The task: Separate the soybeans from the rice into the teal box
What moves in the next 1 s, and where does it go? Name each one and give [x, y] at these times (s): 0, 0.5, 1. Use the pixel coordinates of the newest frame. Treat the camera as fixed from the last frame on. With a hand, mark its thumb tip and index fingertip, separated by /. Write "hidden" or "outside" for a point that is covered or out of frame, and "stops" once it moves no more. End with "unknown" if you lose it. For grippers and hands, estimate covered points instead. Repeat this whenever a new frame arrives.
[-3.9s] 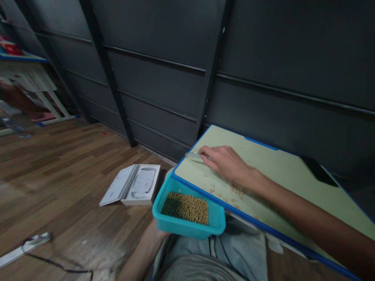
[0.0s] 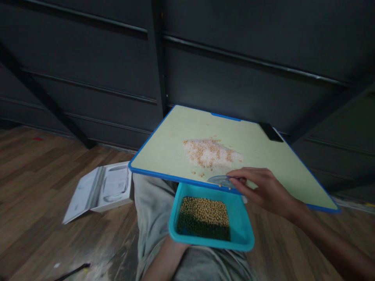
clear plastic protractor: [222, 181] [202, 165] [196, 171]
right hand: [234, 184]/[227, 179] [213, 166]/[206, 163] [207, 171]/[200, 167]

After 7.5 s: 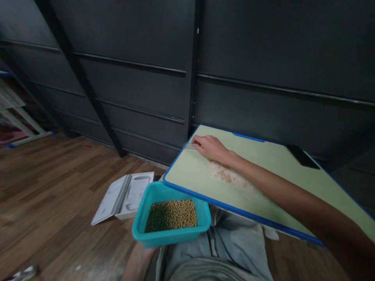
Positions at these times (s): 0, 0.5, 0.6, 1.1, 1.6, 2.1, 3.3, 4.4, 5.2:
teal plastic box: [172, 215] [175, 215] [178, 217] [182, 218] [184, 217] [184, 217] [186, 217] [188, 217] [181, 218]
clear plastic protractor: [189, 146] [190, 153] [198, 147] [200, 152] [191, 163] [193, 160] [187, 176] [215, 164] [203, 147]
left hand: [155, 210]/[157, 208] [159, 210]/[163, 206] [161, 211]/[166, 206] [164, 211]/[171, 208] [164, 212]/[171, 208] [166, 211]/[171, 207] [168, 213]/[173, 208] [169, 214]/[174, 209] [162, 212]/[165, 210]
right hand: [195, 145]/[194, 145] [198, 153]/[194, 153] [204, 145]/[201, 146] [206, 150]/[204, 151] [197, 160]/[193, 161] [199, 157]/[195, 158] [194, 172]/[188, 172] [220, 162]/[217, 162] [209, 144]/[207, 147]

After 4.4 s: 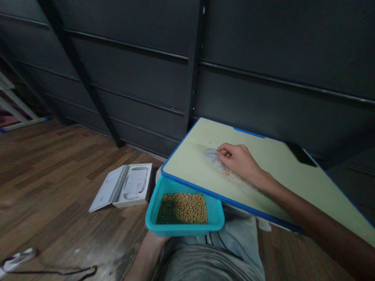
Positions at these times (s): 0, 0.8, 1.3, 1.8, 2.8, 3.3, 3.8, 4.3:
clear plastic protractor: [214, 157] [203, 139] [185, 158] [187, 173] [227, 162] [240, 156] [234, 161] [225, 161]
left hand: [166, 204]/[172, 199] [159, 202]/[163, 200] [161, 205]/[166, 201] [170, 200]/[167, 202] [168, 203]/[169, 201] [169, 203]/[175, 201] stops
right hand: [219, 155]/[216, 155] [209, 137]/[207, 139] [191, 155]/[187, 156] [196, 172]/[190, 174] [234, 161]/[232, 164] [250, 157]/[247, 158] [241, 159]/[238, 159] [233, 159]/[229, 158]

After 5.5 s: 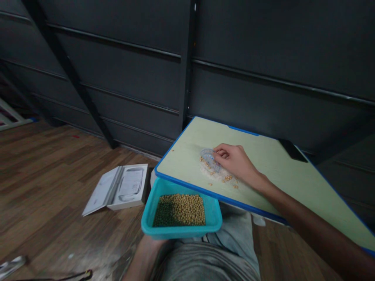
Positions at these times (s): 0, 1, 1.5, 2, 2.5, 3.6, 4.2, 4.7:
teal plastic box: [181, 209] [178, 208] [173, 205] stops
clear plastic protractor: [210, 158] [192, 160] [184, 162] [178, 166] [175, 168] [173, 171] [158, 149] [170, 160]
left hand: [162, 207]/[169, 202] [159, 205]/[163, 200] [157, 200]/[160, 197] [155, 198]/[161, 192] [156, 195]/[155, 202] [158, 197]/[159, 199] [152, 204]/[149, 204] [154, 204]/[154, 203]
right hand: [216, 156]/[213, 155] [197, 156]/[193, 156] [189, 158]/[186, 158] [185, 162]/[180, 162] [182, 164]/[177, 163] [179, 167]/[175, 165] [165, 148]/[165, 148] [180, 161]/[176, 161]

